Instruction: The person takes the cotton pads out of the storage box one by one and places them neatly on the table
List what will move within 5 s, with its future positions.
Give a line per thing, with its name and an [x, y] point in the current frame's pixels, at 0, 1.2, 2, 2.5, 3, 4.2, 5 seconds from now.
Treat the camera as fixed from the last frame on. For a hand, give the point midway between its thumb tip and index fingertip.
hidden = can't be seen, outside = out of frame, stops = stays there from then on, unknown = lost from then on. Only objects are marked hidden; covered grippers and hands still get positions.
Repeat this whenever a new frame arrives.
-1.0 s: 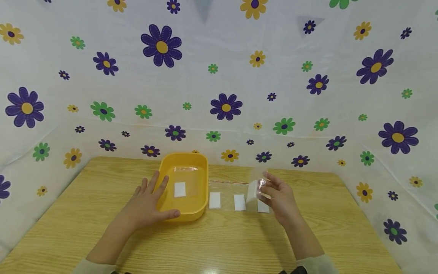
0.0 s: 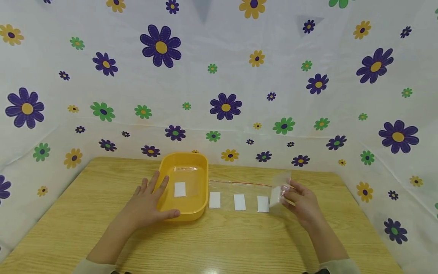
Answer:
clear bag with white cotton pad: [279, 194] [292, 202] [292, 205] stops
right hand: [275, 182] [286, 190] [293, 195] [295, 194] [285, 186] [225, 173] [200, 172]

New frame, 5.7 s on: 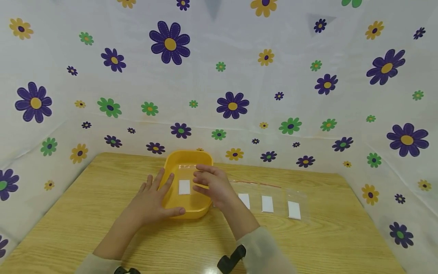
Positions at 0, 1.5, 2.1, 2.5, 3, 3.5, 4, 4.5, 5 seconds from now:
clear bag with white cotton pad: [186, 182] [186, 183] [178, 184] [178, 184] [178, 184] [177, 186] [182, 181] [188, 179] [197, 183]
right hand: [190, 168] [188, 168] [189, 172] [185, 174] [183, 175] [180, 177] [180, 167] [185, 163] [196, 166]

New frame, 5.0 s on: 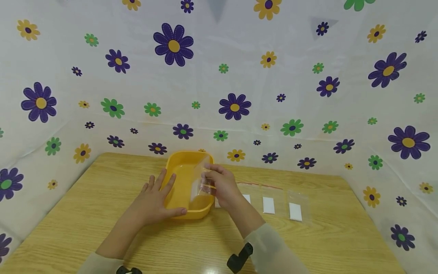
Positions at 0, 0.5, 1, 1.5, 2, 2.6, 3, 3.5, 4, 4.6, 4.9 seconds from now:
clear bag with white cotton pad: [198, 183] [212, 185] [224, 187] [237, 187] [252, 190] [269, 194] [282, 195] [296, 197] [308, 200] [319, 207] [321, 209]
right hand: [198, 167] [212, 168] [224, 169] [236, 171] [251, 175] [267, 179] [279, 179] [293, 180] [304, 183] [312, 191] [319, 195]

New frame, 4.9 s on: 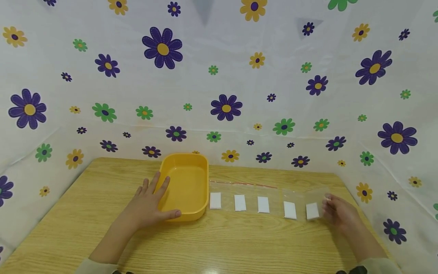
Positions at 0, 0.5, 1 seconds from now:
right hand: [313, 193] [319, 197] [322, 199]

